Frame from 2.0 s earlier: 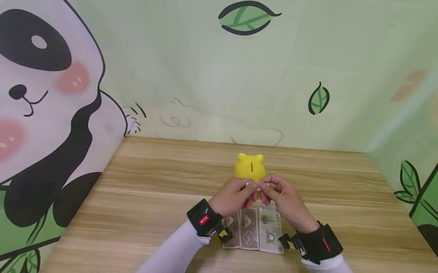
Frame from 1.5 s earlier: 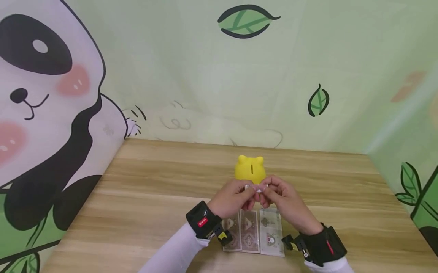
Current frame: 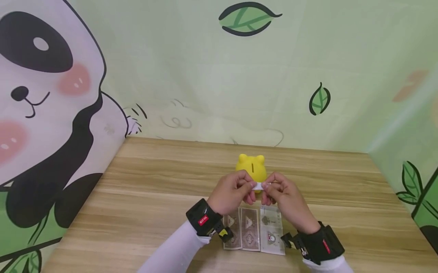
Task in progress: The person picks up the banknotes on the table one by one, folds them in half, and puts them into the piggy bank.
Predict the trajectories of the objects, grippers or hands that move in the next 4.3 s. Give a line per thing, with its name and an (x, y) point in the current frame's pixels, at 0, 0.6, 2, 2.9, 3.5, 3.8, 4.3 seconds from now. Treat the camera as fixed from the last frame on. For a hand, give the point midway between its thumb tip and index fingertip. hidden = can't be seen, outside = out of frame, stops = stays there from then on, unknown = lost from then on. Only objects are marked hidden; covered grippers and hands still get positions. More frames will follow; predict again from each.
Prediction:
folded white banknote: (258, 187) (258, 186) (267, 173) (262, 170) (256, 171) (255, 168) (254, 167)
right hand: (257, 182) (258, 183) (267, 171) (258, 169) (249, 167) (248, 164) (247, 165)

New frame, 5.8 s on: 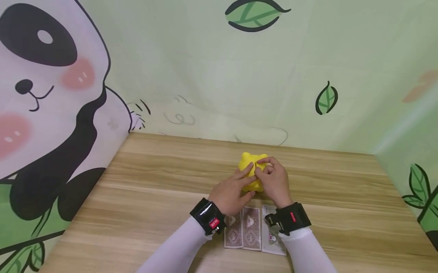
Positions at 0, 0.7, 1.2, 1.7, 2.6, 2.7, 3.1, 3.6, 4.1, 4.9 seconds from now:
pale green-white banknote: (270, 233) (270, 233) (270, 233) (270, 233) (270, 233) (270, 233) (273, 227) (279, 224) (277, 221) (258, 192)
left hand: (251, 180) (251, 179) (251, 179) (253, 178) (267, 194) (267, 195) (265, 192) (266, 194) (263, 191) (246, 168)
right hand: (251, 164) (251, 164) (251, 163) (259, 172) (286, 198) (287, 199) (287, 199) (290, 198) (290, 197) (261, 184)

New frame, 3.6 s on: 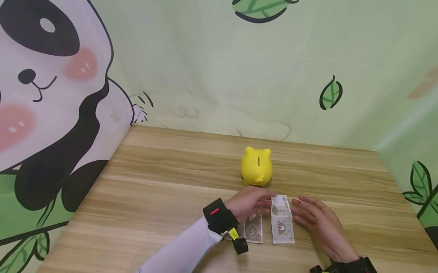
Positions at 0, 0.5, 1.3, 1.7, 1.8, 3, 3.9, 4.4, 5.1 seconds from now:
pale green-white banknote: (282, 218) (280, 215) (261, 187) (255, 171) (255, 167) (261, 171) stops
left hand: (268, 189) (265, 186) (249, 163) (244, 159) (243, 160) (245, 162) (242, 160) (243, 161) (245, 163)
right hand: (292, 193) (292, 192) (264, 179) (260, 163) (259, 159) (261, 163) stops

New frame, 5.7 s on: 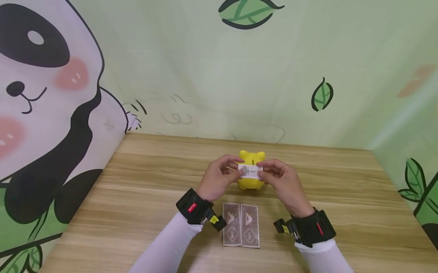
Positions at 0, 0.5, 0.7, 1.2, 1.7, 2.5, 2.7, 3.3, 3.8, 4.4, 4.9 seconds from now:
left hand: (239, 165) (240, 166) (240, 166) (241, 166) (242, 167) (241, 168) (243, 170) (243, 173) (243, 174) (243, 175) (246, 177)
right hand: (253, 166) (252, 167) (252, 167) (250, 168) (249, 169) (250, 168) (250, 169) (248, 170) (247, 173) stops

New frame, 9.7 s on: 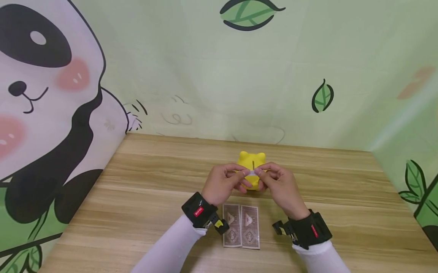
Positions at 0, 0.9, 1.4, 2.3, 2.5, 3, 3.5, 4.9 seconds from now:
pale green-white banknote: (252, 173) (253, 169) (253, 170) (254, 169) (254, 170) (254, 169) (254, 168) (262, 167)

